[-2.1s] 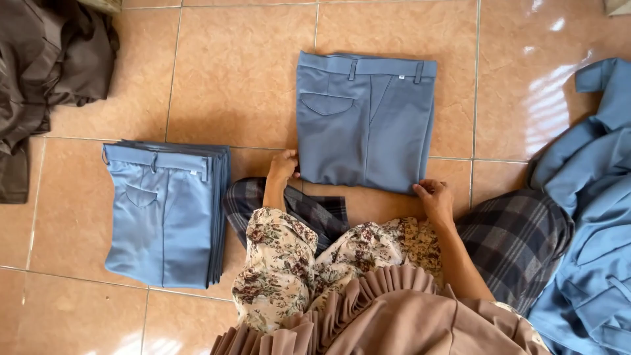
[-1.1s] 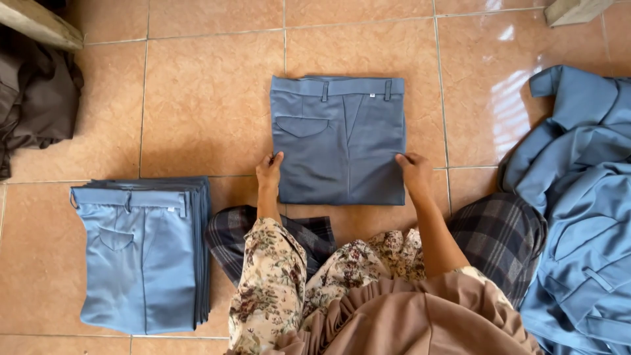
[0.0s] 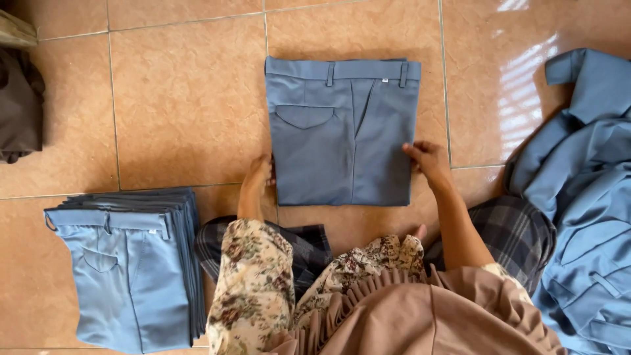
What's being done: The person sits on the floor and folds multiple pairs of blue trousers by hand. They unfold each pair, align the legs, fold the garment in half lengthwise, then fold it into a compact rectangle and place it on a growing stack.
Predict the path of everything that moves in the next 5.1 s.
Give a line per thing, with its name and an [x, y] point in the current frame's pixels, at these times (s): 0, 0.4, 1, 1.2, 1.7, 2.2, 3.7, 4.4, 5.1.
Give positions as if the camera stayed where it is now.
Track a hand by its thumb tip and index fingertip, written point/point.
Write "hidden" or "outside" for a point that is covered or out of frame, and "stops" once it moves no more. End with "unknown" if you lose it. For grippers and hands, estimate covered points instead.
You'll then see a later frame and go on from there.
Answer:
blue trousers: [342, 132] [341, 134] [339, 140] [340, 139] [339, 136] [339, 135] outside [93, 315] [195, 259]
left hand: [269, 155]/[270, 160] [281, 194]/[271, 181] [262, 176]/[249, 169] [355, 181]/[347, 157] [383, 199]/[379, 168] [373, 211]/[372, 205] outside [156, 347]/[143, 353] [138, 283]/[97, 292]
right hand: [403, 146]/[408, 148] [404, 199]/[408, 196] [397, 184]/[403, 181] [402, 140]/[413, 141] [401, 105]/[406, 105] [400, 102]/[408, 109] [97, 237]/[140, 192] [169, 246]/[178, 212] [151, 273]/[124, 252]

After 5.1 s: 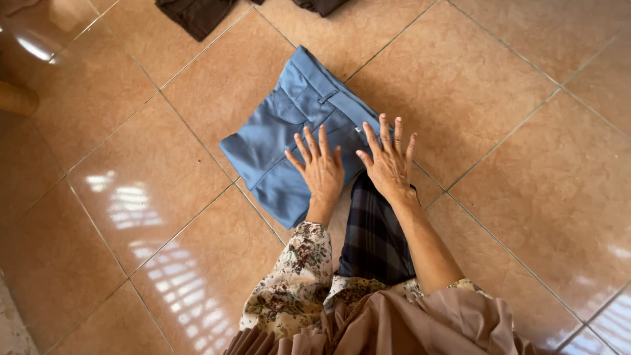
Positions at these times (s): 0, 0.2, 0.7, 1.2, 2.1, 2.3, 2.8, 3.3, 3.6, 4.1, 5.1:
left hand: [339, 148]/[321, 127] [398, 148]/[386, 122] [493, 190]/[499, 163] outside outside outside outside outside outside [587, 266]/[572, 256] outside
right hand: [358, 152]/[366, 124] [412, 150]/[427, 123] [511, 201]/[548, 186] outside outside outside outside outside outside outside outside

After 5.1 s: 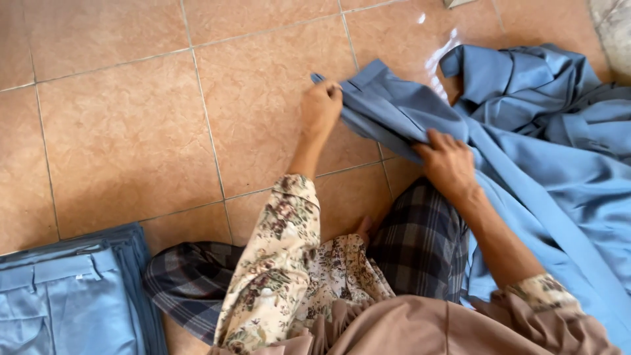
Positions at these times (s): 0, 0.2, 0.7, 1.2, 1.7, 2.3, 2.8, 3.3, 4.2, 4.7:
blue trousers: [478, 158] [465, 139] [344, 158] [313, 170] [265, 113] [242, 90] [250, 139] [230, 155] [226, 166] [221, 164]
left hand: [338, 88]/[339, 89] [293, 38]/[304, 44] [108, 70]/[121, 65] [75, 105]/[74, 94] [76, 83]/[94, 91] outside [217, 168]/[242, 195] [181, 193]/[192, 207] [166, 199]/[123, 198] [241, 141]/[237, 138]
right hand: [422, 151]/[419, 151] [485, 148]/[468, 121] [336, 171]/[311, 166] [314, 194]/[325, 167] [396, 82]/[398, 77] [347, 107]/[343, 107] [285, 173]/[289, 176] [298, 210]/[286, 199] [368, 153]/[376, 141] [372, 162]/[381, 152]

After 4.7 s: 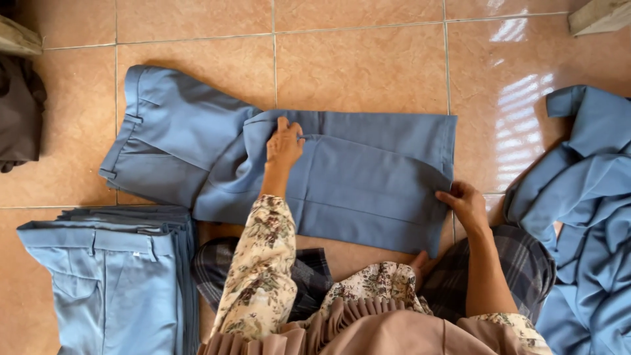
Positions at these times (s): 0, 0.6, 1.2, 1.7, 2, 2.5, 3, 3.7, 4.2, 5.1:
blue trousers: [286, 168] [286, 157] [288, 155] [285, 156] [286, 154] [279, 158] [315, 175] [319, 179] [304, 165] [323, 167]
left hand: [303, 140]/[299, 136] [290, 117]/[285, 114] [325, 122]/[324, 107] [305, 120]/[298, 101] [378, 166]/[377, 146] [323, 170]/[311, 154] [351, 177]/[340, 164] [420, 261]/[420, 247] [360, 218]/[361, 224] [321, 199]/[310, 182]
right hand: [437, 191]/[449, 182] [464, 140]/[471, 135] [429, 134]/[439, 119] [445, 143]/[464, 129] [383, 163]/[395, 144] [437, 164]/[472, 153] [513, 177]/[510, 162] [430, 156]/[435, 148] [427, 189]/[451, 182] [456, 183]/[478, 170]

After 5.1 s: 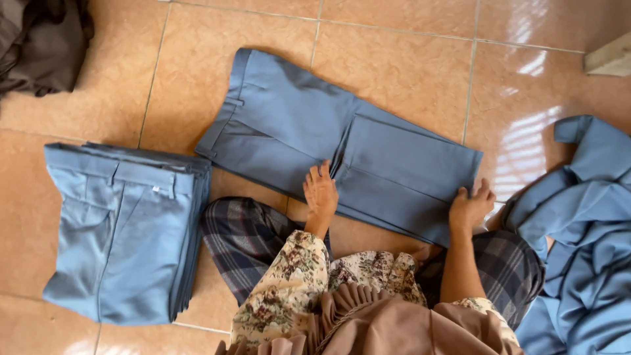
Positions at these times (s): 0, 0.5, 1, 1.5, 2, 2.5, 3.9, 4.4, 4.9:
blue trousers: [340, 153] [342, 147] [348, 150] [341, 148] [416, 165] [369, 164] stops
left hand: [333, 181]/[327, 162] [355, 155]/[354, 137] [366, 148]/[359, 127] [355, 185]/[350, 167] [427, 203]/[428, 190] [311, 168]/[304, 167] [343, 184]/[339, 164] stops
right hand: [462, 190]/[484, 180] [449, 169]/[467, 157] [452, 162]/[466, 149] [445, 201]/[455, 200] [470, 151]/[488, 135] [387, 173]/[401, 159] [427, 179]/[448, 172] [406, 146]/[419, 127] [391, 125]/[398, 122]

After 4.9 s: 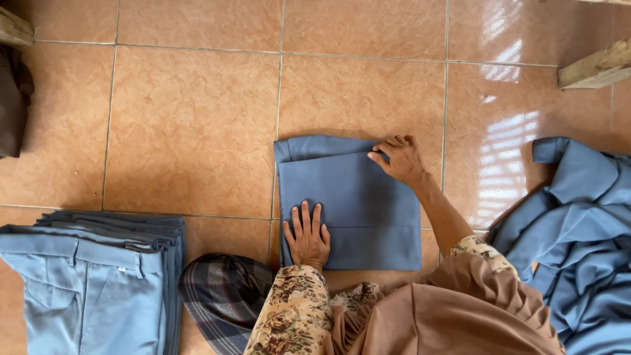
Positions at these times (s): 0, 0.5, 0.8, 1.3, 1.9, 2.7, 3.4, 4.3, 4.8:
blue trousers: [349, 202] [349, 202] [347, 203] [347, 203] [345, 204] [351, 218] [347, 201] [339, 218] [163, 262]
left hand: [323, 224]/[318, 203] [321, 225]/[317, 204] [321, 224]/[318, 203] [322, 224]/[318, 204] [320, 221]/[315, 204] [320, 249]/[297, 236] [357, 215]/[360, 218] [322, 266]/[313, 255] [96, 350]/[84, 319]
right hand: [368, 156]/[376, 149] [403, 138]/[416, 154] [349, 172]/[355, 150] [402, 173]/[422, 157] [394, 228]/[411, 210] [363, 279]/[377, 237] [364, 254]/[367, 240] [415, 205]/[416, 201] [242, 185]/[250, 157]

